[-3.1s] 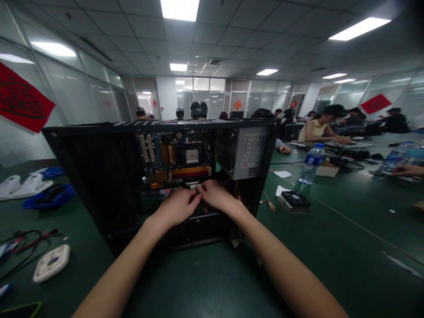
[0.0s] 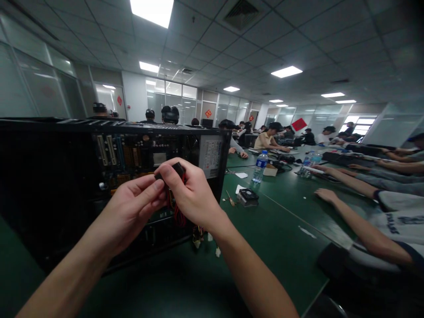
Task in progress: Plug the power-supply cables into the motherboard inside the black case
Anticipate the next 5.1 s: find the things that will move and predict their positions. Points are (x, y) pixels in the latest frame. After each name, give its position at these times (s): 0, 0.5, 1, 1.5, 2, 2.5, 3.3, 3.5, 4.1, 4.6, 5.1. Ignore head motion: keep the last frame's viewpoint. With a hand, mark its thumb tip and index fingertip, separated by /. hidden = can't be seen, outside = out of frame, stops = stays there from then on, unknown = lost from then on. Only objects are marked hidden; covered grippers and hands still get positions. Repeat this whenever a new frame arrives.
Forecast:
multicolored power cable bundle with black connector: (172, 181) (174, 187) (167, 195) (165, 202) stops
left hand: (169, 183)/(172, 189) (177, 192)/(177, 177) (166, 189)/(167, 199) (161, 197)/(159, 211) (155, 196)/(153, 202) (154, 194)/(152, 197) (157, 199)/(154, 201) stops
right hand: (159, 168)/(157, 178) (174, 165)/(168, 172) (162, 187)/(162, 181) (168, 181)/(172, 193) (166, 182)/(170, 194) (165, 183)/(169, 195) (161, 193)/(159, 197) (160, 193)/(158, 197) (162, 190)/(161, 195) (159, 190)/(155, 197) (159, 189)/(157, 195)

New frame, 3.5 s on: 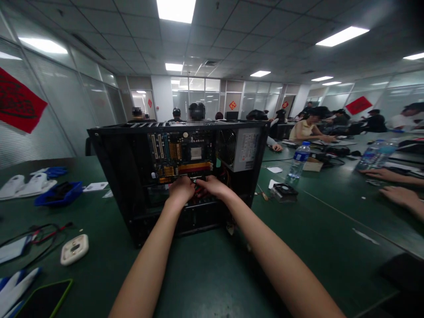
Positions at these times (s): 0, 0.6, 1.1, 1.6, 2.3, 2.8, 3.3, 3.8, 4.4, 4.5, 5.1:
right hand: (197, 181)/(196, 185) (198, 179)/(198, 183) (195, 179)/(192, 184) (195, 178)/(194, 183) (195, 179)/(193, 182) (194, 179)/(193, 181) (198, 176)/(198, 184) (203, 195)/(206, 200) (204, 182)/(204, 187) stops

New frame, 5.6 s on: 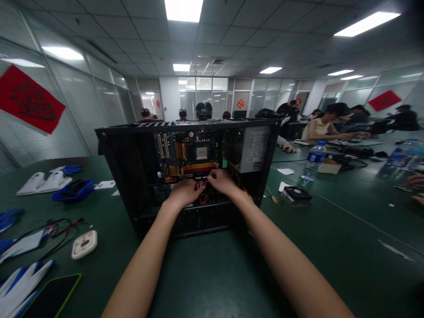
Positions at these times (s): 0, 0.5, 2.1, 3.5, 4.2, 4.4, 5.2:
left hand: (204, 187)/(196, 195) (204, 190)/(198, 196) (198, 187)/(195, 193) (191, 197)/(192, 197) (196, 200)/(198, 204) (197, 199)/(196, 203) (192, 194)/(190, 197)
right hand: (209, 177)/(207, 181) (202, 177)/(204, 185) (215, 205)/(216, 204) (219, 187)/(217, 184) (201, 181)/(200, 177) (206, 189)/(197, 185) (206, 173)/(200, 173)

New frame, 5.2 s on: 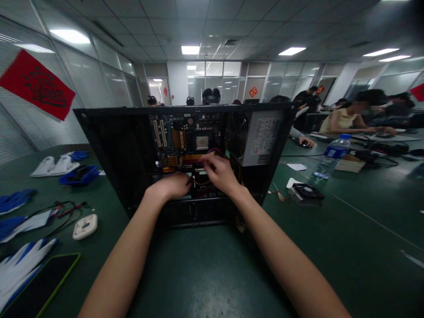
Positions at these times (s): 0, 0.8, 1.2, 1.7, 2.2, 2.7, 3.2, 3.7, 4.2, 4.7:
multicolored power cable bundle with black connector: (201, 181) (187, 184) (186, 182) (192, 177) (224, 150) (226, 144) (211, 151) (210, 150) (217, 149) (211, 158)
left hand: (189, 185)/(188, 188) (185, 203)/(183, 197) (181, 188)/(184, 180) (189, 191)/(198, 160) (192, 161)/(194, 157) (200, 141)/(201, 134) (198, 136)/(191, 136) (194, 138)/(183, 138) (200, 141)/(200, 141) (191, 156)/(206, 145)
right hand: (205, 164)/(198, 164) (217, 135)/(209, 146) (217, 170)/(218, 168) (191, 188)/(197, 195) (224, 126)/(223, 141) (229, 126)/(226, 140) (206, 142)/(206, 154) (203, 146)/(203, 158) (205, 153)/(201, 153) (199, 168)/(202, 170)

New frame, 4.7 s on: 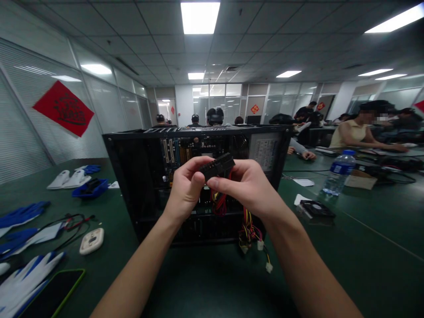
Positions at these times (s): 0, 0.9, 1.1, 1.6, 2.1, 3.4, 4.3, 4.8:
multicolored power cable bundle with black connector: (217, 175) (233, 170) (228, 172) (209, 187) (206, 195) stops
left hand: (200, 174)/(213, 162) (231, 175)/(232, 180) (223, 173)/(223, 191) (204, 180)/(204, 186) (202, 190)/(200, 196) (202, 188)/(200, 192) (200, 191)/(199, 193) (203, 191)/(202, 197)
right hand: (207, 184)/(209, 185) (221, 164)/(226, 173) (218, 163)/(224, 175) (208, 172)/(211, 177) (207, 181)/(214, 189) (205, 183)/(212, 191) (202, 185)/(208, 189) (206, 184)/(210, 190)

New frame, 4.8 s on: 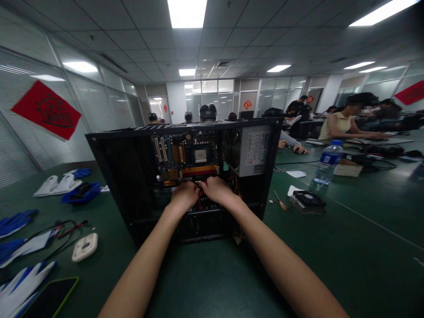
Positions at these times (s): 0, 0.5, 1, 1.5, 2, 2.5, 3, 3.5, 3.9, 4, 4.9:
right hand: (200, 182)/(206, 187) (198, 184)/(203, 187) (199, 185)/(201, 188) (202, 183)/(202, 186) (201, 183)/(199, 185) (200, 184)/(199, 186) (202, 183)/(200, 186) (201, 182)/(199, 186) (203, 193)/(209, 204) (204, 197)/(213, 205) (206, 192)/(204, 195)

